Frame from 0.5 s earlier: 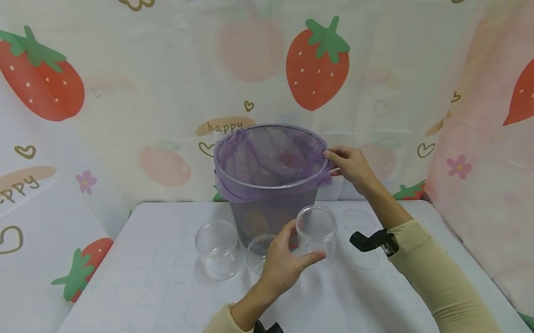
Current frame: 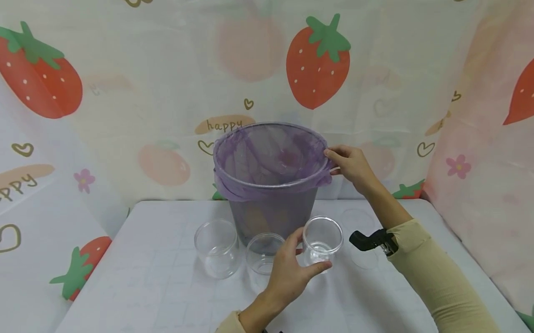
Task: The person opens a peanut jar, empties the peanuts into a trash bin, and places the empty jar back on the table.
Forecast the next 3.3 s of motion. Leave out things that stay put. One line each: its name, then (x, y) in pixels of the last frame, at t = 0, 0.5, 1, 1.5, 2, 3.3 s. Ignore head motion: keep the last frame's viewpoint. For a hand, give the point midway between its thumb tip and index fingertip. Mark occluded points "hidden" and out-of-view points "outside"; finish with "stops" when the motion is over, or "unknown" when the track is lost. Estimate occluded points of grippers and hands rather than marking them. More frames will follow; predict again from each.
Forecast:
clear plastic jar: (321, 245) (326, 252) (319, 257) (313, 253) stops
left hand: (316, 240) (319, 246) (312, 249) (305, 248) (306, 248) (306, 239)
right hand: (317, 153) (317, 153) (317, 153) (317, 153) (318, 153) (329, 158)

